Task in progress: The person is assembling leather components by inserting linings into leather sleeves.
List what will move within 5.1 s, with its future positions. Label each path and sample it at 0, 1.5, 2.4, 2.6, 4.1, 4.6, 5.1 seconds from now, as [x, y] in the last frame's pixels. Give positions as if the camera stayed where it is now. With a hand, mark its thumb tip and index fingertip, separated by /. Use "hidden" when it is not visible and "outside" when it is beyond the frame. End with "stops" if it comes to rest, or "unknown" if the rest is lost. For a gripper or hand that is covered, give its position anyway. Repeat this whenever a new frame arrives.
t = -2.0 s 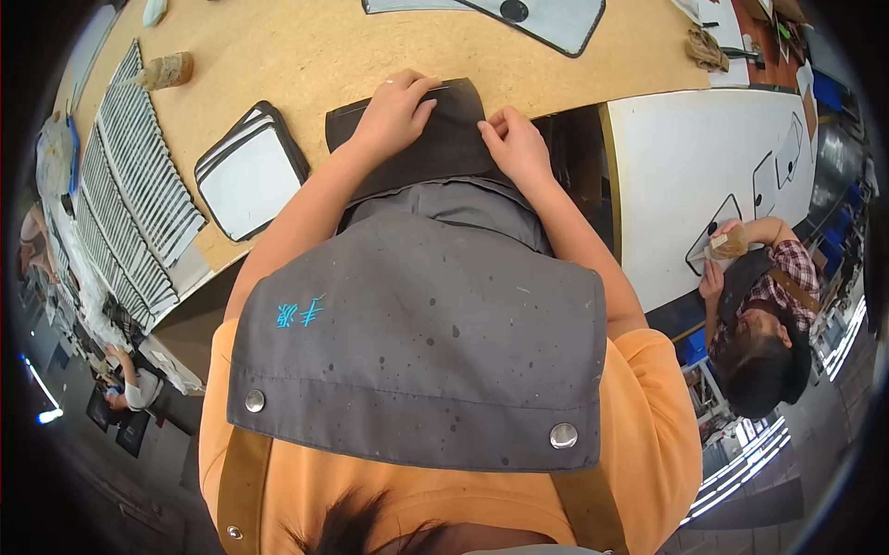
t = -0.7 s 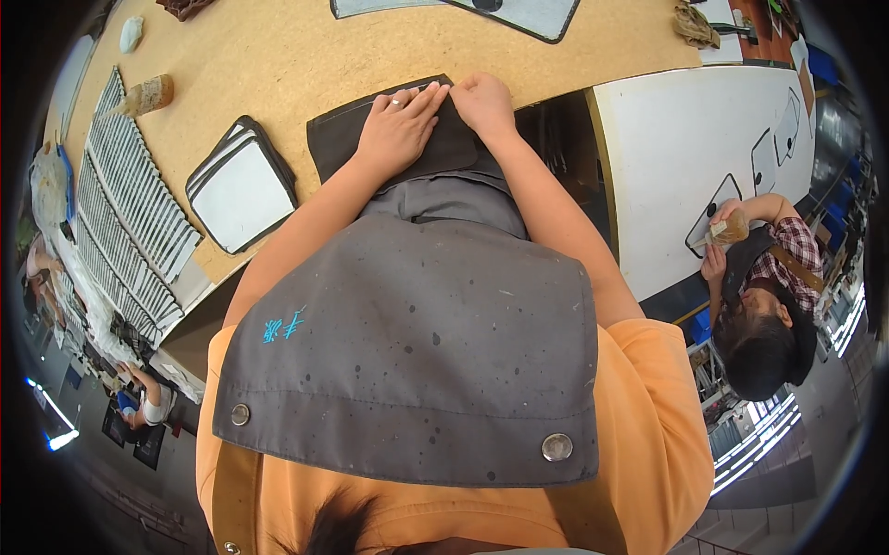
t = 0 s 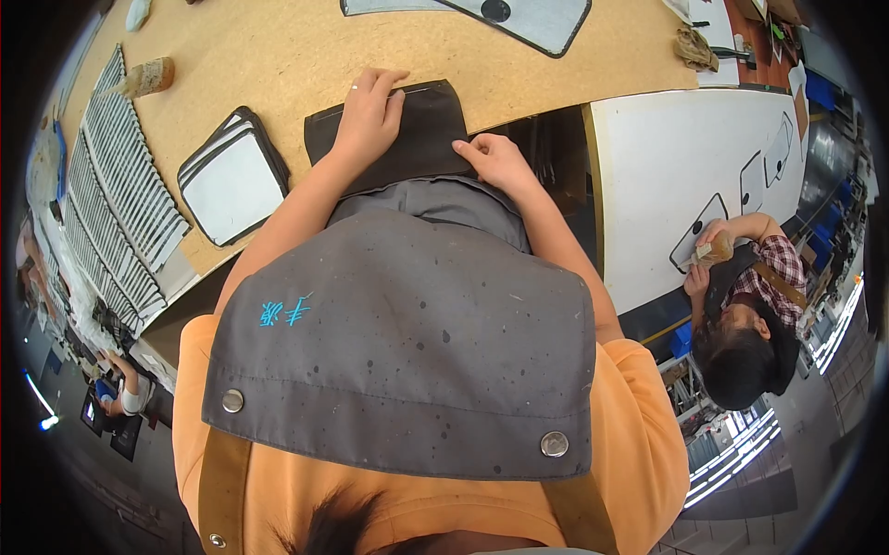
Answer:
dark brown leather sleeve: [394, 139] [380, 59] [376, 88] stops
left hand: [401, 95]/[404, 75] [332, 124]/[368, 118] [432, 135]/[443, 104] [432, 136]/[445, 105] [440, 117]/[456, 93] [435, 127]/[450, 104] [439, 129]/[450, 106]
right hand: [455, 144]/[470, 161] [502, 66]/[511, 45] [481, 136]/[456, 110] [482, 136]/[459, 107] [492, 121]/[485, 103] [465, 109]/[471, 102] [465, 105]/[471, 105]

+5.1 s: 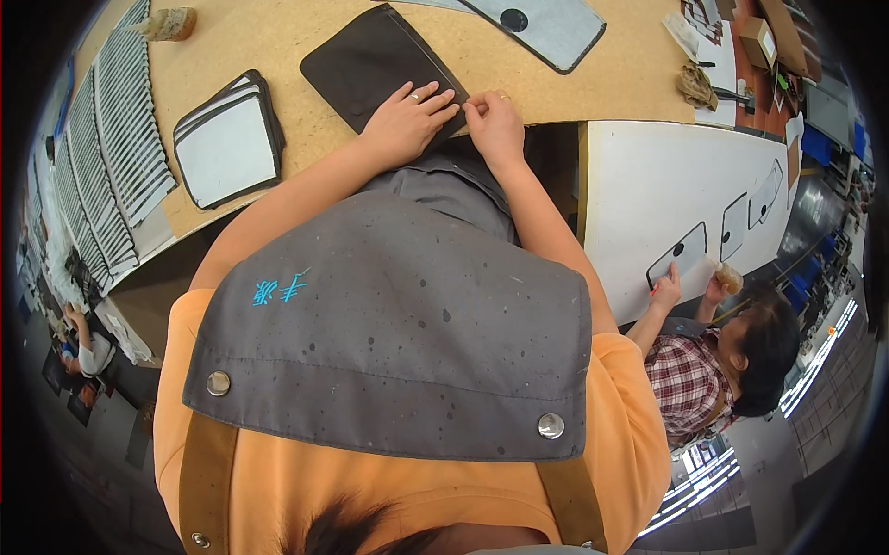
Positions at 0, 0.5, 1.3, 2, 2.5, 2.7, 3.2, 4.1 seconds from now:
dark brown leather sleeve: [385, 79] [385, 80] [387, 78] [390, 77] [389, 82] [393, 84] [390, 76] [322, 34]
left hand: [438, 127]/[453, 106] [435, 127]/[453, 106] [442, 123]/[462, 99] [450, 121]/[465, 102] [442, 106]/[451, 81] [397, 102]/[396, 79] [370, 115]/[343, 107] [244, 41]/[254, 11]
right hand: [468, 107]/[473, 108] [464, 108]/[473, 103] [475, 102]/[490, 110] [496, 103]/[495, 109] [500, 131]/[498, 103] [503, 119]/[505, 114] [445, 121]/[446, 139] [400, 64]/[398, 78]

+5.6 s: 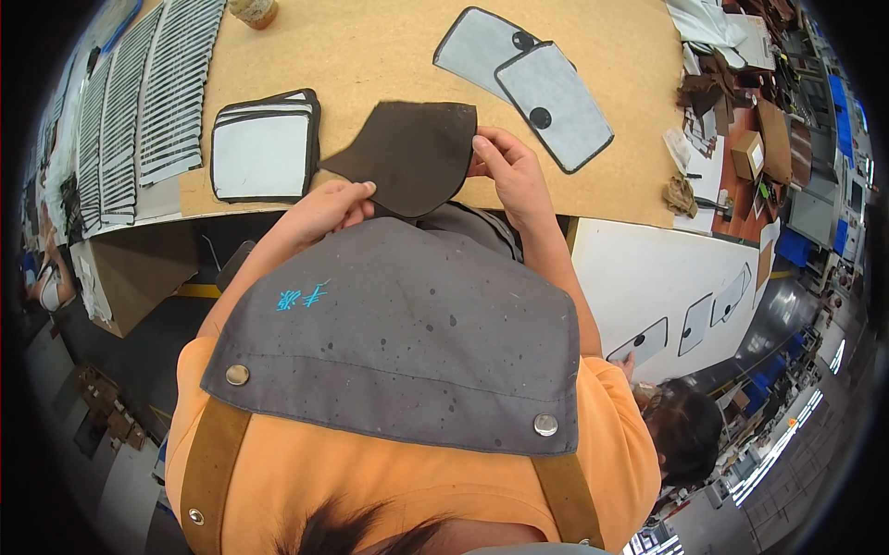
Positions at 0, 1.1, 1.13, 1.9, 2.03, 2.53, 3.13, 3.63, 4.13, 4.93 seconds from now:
dark brown leather sleeve: [413, 155] [396, 164] [395, 165] [394, 164] [395, 164] [392, 170] [395, 163] [402, 166] stops
left hand: [371, 191]/[364, 220] [447, 156]/[436, 157] [447, 157]/[437, 160] [436, 161]/[430, 165] [434, 159]/[429, 164] [426, 155]/[422, 161] [432, 153]/[435, 160] [429, 177]/[445, 152] [427, 178]/[448, 159] [440, 189]/[462, 168]
right hand: [476, 140]/[463, 134] [455, 160]/[455, 151] [455, 159]/[456, 150] [452, 153]/[453, 149] [452, 151]/[451, 150] [452, 148]/[451, 150] [468, 151]/[466, 155] [501, 161]/[494, 169] [472, 172]/[468, 179] [478, 181]/[481, 162]

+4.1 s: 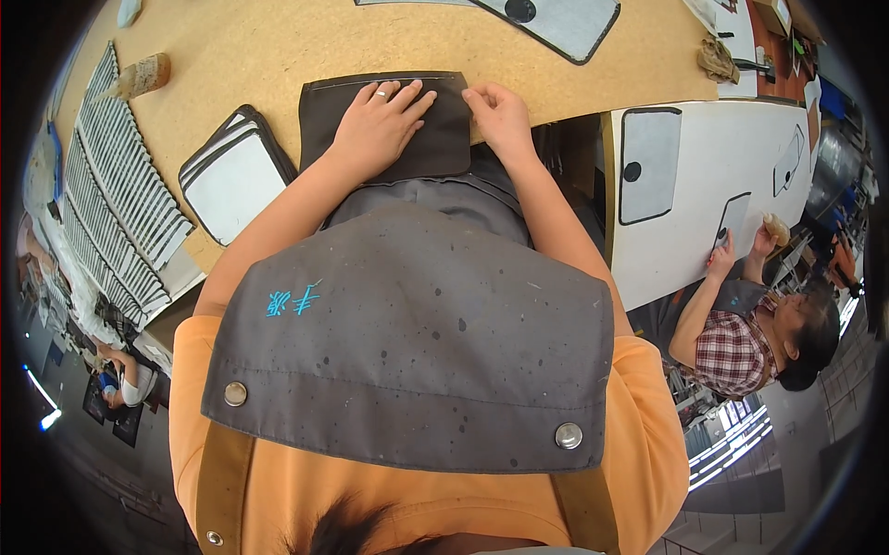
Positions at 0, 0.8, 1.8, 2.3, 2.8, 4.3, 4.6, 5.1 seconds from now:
dark brown leather sleeve: [386, 126] [384, 125] [384, 126] [384, 123] [383, 124] [380, 116] [372, 107] [355, 137]
left hand: [416, 123]/[429, 92] [435, 129]/[450, 95] [428, 124]/[441, 99] [432, 123]/[449, 95] [430, 117]/[446, 90] [447, 171]/[446, 141] [434, 152]/[433, 128] [274, 127]/[269, 95]
right hand: [464, 93]/[464, 101] [474, 103]/[469, 81] [477, 122]/[452, 89] [498, 110]/[485, 87] [495, 118]/[473, 90] [471, 122]/[475, 145] [461, 108]/[468, 130] [502, 51]/[492, 8]

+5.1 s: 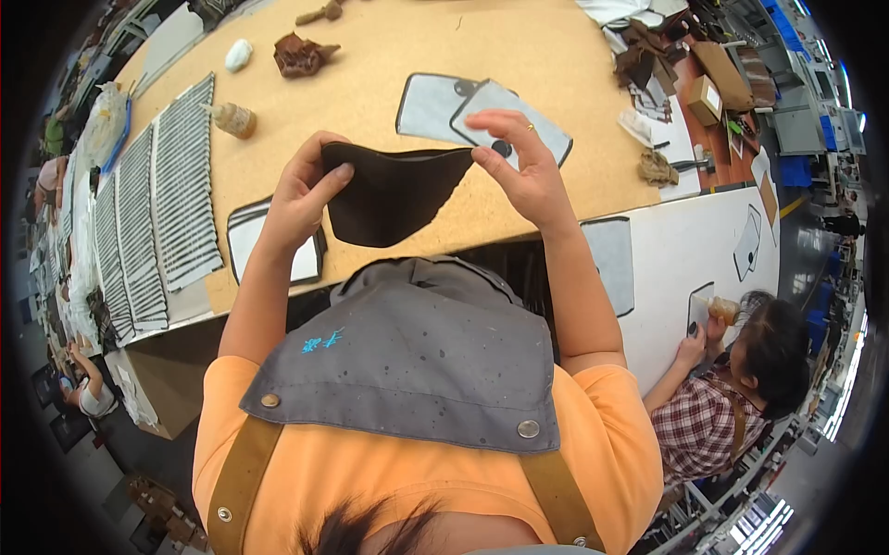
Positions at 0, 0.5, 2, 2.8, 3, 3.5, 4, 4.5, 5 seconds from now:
dark brown leather sleeve: [393, 190] [400, 177] [425, 200] [426, 224] [428, 221] [431, 216] [429, 213] [422, 144] [462, 65]
left hand: [351, 170]/[353, 153] [351, 154]/[348, 140] [394, 160]/[408, 149] [414, 150]/[419, 159] [433, 164]/[433, 159] [451, 171]/[447, 163] [441, 152]/[432, 154] [430, 127]/[429, 127] [318, 152]/[343, 94]
right hand: [476, 154]/[473, 130] [468, 144]/[467, 138] [474, 153]/[471, 149] [459, 183]/[457, 168] [462, 183]/[466, 164] [454, 173]/[466, 165] [478, 148]/[477, 148] [447, 144]/[454, 134] [580, 106]/[564, 100]

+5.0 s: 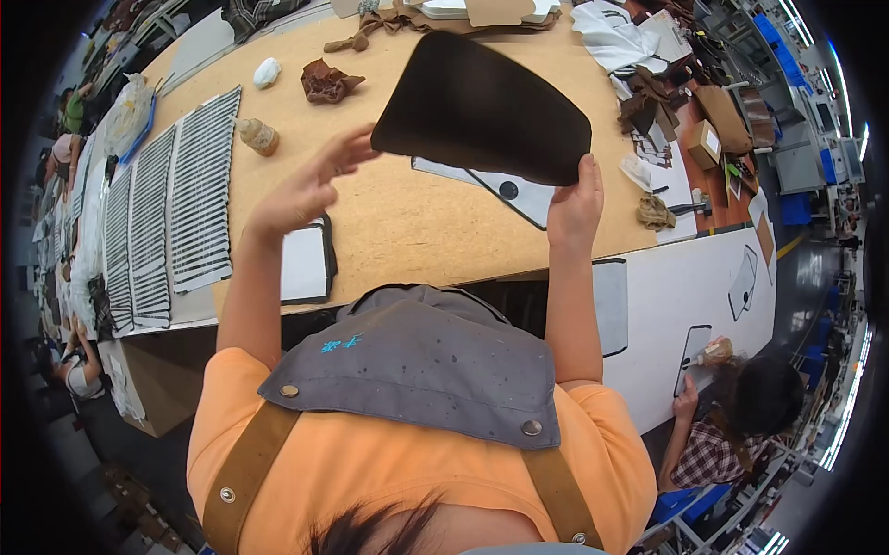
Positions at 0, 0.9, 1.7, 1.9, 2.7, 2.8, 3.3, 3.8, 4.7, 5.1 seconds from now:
dark brown leather sleeve: [479, 111] [418, 202] [428, 211] [431, 222] [431, 223] [428, 221] [420, 214] [408, 207] [393, 241] [457, 35]
left hand: [348, 178]/[372, 128] [382, 189]/[388, 180] [412, 190]/[420, 179] [416, 196]/[421, 188] [436, 208]/[439, 195] [441, 209]/[440, 197] [439, 202]/[433, 191] [429, 190]/[428, 182] [406, 197]/[411, 173] [319, 216]/[317, 204]
right hand: [584, 154]/[570, 148] [464, 186]/[462, 174] [473, 191]/[474, 187] [478, 195]/[478, 188] [452, 216]/[460, 205] [452, 218]/[460, 209] [457, 210]/[459, 200] [454, 205]/[454, 199] [449, 230]/[450, 216] [459, 80]/[461, 67]

